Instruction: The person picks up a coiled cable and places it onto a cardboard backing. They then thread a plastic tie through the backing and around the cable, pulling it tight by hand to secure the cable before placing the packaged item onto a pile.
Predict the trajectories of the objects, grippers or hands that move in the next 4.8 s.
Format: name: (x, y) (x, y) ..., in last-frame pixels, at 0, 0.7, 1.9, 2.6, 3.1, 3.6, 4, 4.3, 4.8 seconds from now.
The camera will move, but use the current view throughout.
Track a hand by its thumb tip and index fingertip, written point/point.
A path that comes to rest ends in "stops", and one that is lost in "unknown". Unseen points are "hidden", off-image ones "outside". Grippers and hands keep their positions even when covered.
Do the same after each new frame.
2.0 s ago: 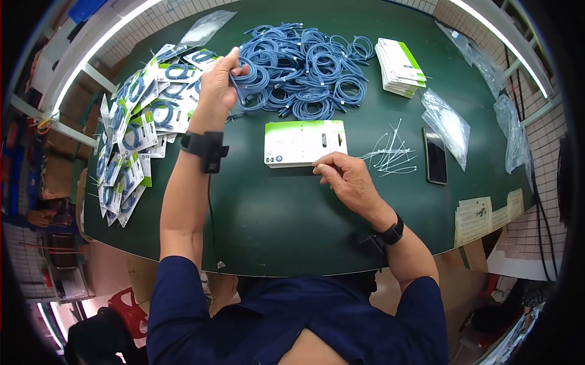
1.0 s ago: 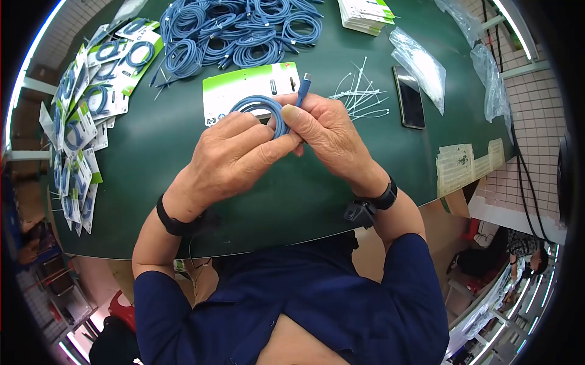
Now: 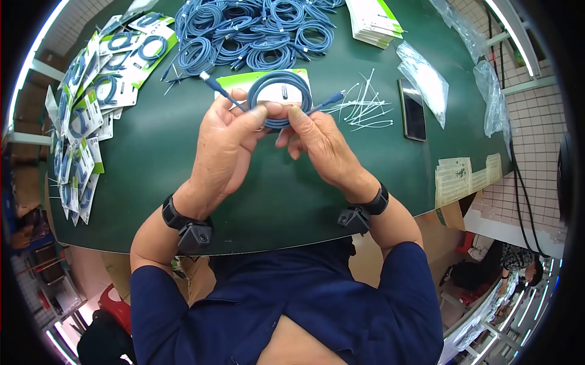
coiled blue cable: (280, 99) (266, 135) (273, 115) (273, 109) (264, 115) (284, 127) (289, 114) (312, 84) (318, 77)
left hand: (258, 105)/(255, 94) (271, 118)/(278, 109) (282, 161)/(276, 103) (290, 145)/(300, 129) (272, 152)/(289, 143) (272, 166)/(301, 156) (274, 151)/(300, 137) (259, 113)/(260, 69) (253, 115)/(256, 82)
right hand: (289, 109)/(271, 113) (282, 125)/(272, 139) (285, 122)/(281, 144) (292, 115)/(289, 89) (285, 145)/(282, 128) (304, 167)/(303, 145) (306, 152)/(305, 138) (317, 112)/(317, 102) (320, 104)/(319, 91)

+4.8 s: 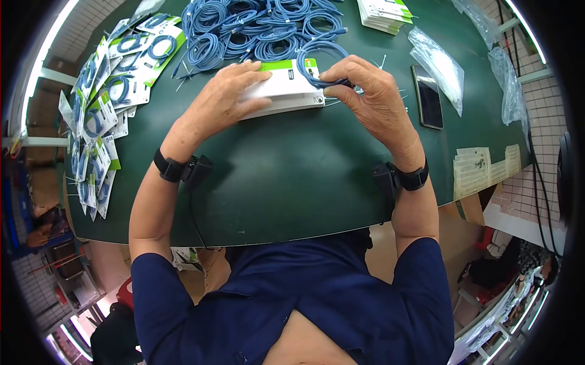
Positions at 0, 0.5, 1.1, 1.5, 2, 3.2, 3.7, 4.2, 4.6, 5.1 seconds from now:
coiled blue cable: (323, 64) (276, 117) (275, 114) (265, 125) (271, 109) (271, 118) (261, 107) (243, 92) stops
green and white backing card: (277, 80) (284, 151) (254, 153) (259, 147) (267, 123) (272, 132) (259, 109) (253, 98) stops
left hand: (263, 106)/(264, 73) (271, 155)/(266, 151) (265, 164)/(272, 158) (253, 159)/(267, 149) (269, 142)/(279, 125) (266, 114)/(275, 122) (259, 113)/(260, 111) (237, 92)/(238, 87) stops
right hand: (327, 91)/(325, 78) (291, 140)/(281, 128) (285, 141)/(273, 134) (280, 156)/(267, 148) (284, 144)/(274, 130) (281, 150)/(274, 133) (274, 135)/(267, 124) (389, 112)/(389, 99) (376, 93)/(380, 91) (383, 86)/(384, 83)

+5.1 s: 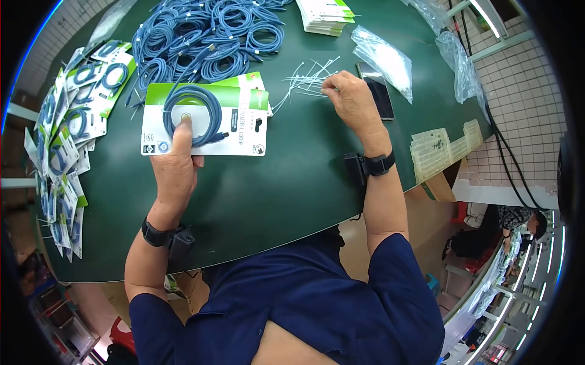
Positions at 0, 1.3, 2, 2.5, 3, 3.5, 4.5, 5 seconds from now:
coiled blue cable: (192, 116) (276, 213) (297, 225) (297, 223) (303, 238) stops
green and white backing card: (205, 120) (252, 197) (253, 198) (253, 196) (259, 221) (258, 221) (255, 220) (256, 214)
white plastic zip tie: (331, 88) (278, 92) (266, 89) (271, 85) (276, 156) (262, 162) (257, 170) (238, 158)
left hand: (187, 118)/(185, 111) (236, 200)/(241, 179) (239, 202)/(248, 184) (237, 202)/(246, 183) (244, 214)/(256, 202) unknown
right hand: (327, 87)/(329, 84) (266, 87)/(257, 76) (261, 103)/(256, 103) (266, 93)/(265, 94) (245, 180)/(244, 168) (245, 187)/(239, 178) (247, 187)/(242, 179) (242, 167)/(230, 147)

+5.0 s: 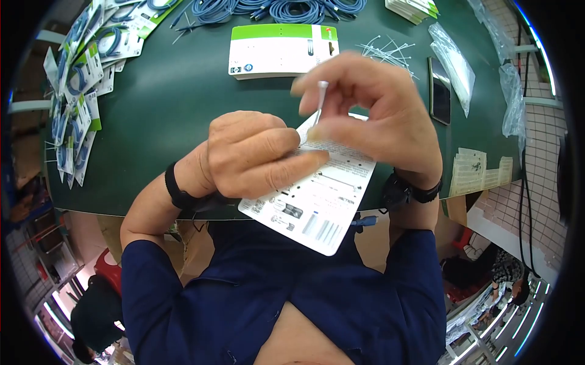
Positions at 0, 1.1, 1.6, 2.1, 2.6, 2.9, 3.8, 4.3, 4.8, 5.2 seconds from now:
coiled blue cable: (363, 222) (296, 15) (301, 21) (305, 25) (305, 23) (312, 23) (297, 7) (307, 11) stops
green and white backing card: (314, 181) (301, 17) (302, 21) (303, 25) (305, 22) (310, 22) (292, 9) (301, 14) stops
white plastic zip tie: (319, 108) (304, 57) (312, 58) (298, 64) (301, 80) (310, 75) (295, 50) (302, 43) (304, 58) (299, 72)
left hand: (305, 164)/(320, 146) (291, 15)/(287, 12) (297, 21)/(294, 19) (297, 27)/(295, 23) (300, 25)/(298, 22) (305, 25)/(302, 21) (283, 18)/(284, 13) (296, 23)/(292, 19) (298, 31)/(296, 25) (297, 29)/(293, 25)
right hand: (319, 120)/(313, 92) (314, 69)/(316, 56) (321, 61)/(327, 52) (308, 68)/(309, 62) (304, 75)/(306, 69) (315, 62)/(311, 57) (297, 41)/(295, 38) (303, 52)/(308, 46) (300, 53)/(306, 49) (300, 60)/(303, 58)

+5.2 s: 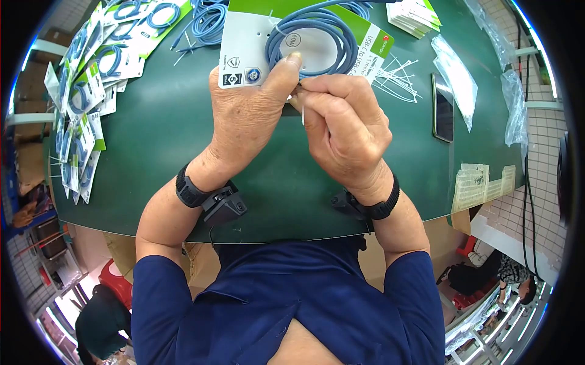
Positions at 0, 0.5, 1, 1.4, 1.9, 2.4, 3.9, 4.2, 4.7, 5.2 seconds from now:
coiled blue cable: (311, 44) (308, 42) (307, 42) (305, 41) (308, 48) (323, 61) (314, 53) stops
green and white backing card: (306, 44) (306, 42) (307, 43) (305, 41) (308, 47) (320, 57) (308, 43) stops
white plastic zip tie: (303, 109) (295, 125) (293, 132) (294, 132) (295, 122) (335, 69) (313, 101) (313, 103) (309, 103) (307, 103)
left hand: (300, 62)/(295, 57) (295, 51)/(293, 46) (294, 52)/(292, 44) (291, 50)/(291, 42) (294, 59)/(293, 54) (313, 74)/(312, 62) (303, 67)/(301, 57) stops
right hand: (303, 95)/(306, 96) (290, 113)/(298, 113) (283, 129)/(291, 127) (282, 128)/(292, 128) (287, 107)/(296, 106) (322, 76)/(343, 79) (318, 93)/(322, 94) stops

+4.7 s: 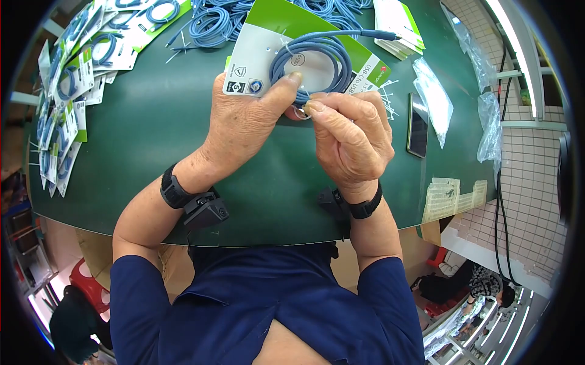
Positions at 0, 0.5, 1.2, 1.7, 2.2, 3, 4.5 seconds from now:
coiled blue cable: (310, 69) (310, 69) (309, 71) (307, 68) (328, 101) (331, 111) (312, 107)
green and white backing card: (306, 58) (307, 59) (309, 63) (311, 65) (333, 95) (337, 103) (323, 105)
white plastic zip tie: (302, 113) (300, 113) (300, 109) (302, 105) (296, 126) (298, 132) hidden
left hand: (298, 78)/(298, 67) (298, 80)/(297, 67) (296, 82)/(300, 75) (296, 82)/(298, 73) (316, 104)/(317, 88) (321, 111)/(320, 91) (320, 119)/(317, 92)
right hand: (309, 105)/(313, 105) (307, 103)/(313, 104) (308, 100)/(312, 97) (314, 103)/(318, 93) (354, 107)/(342, 91) (345, 98)/(311, 87) (312, 100)/(322, 78)

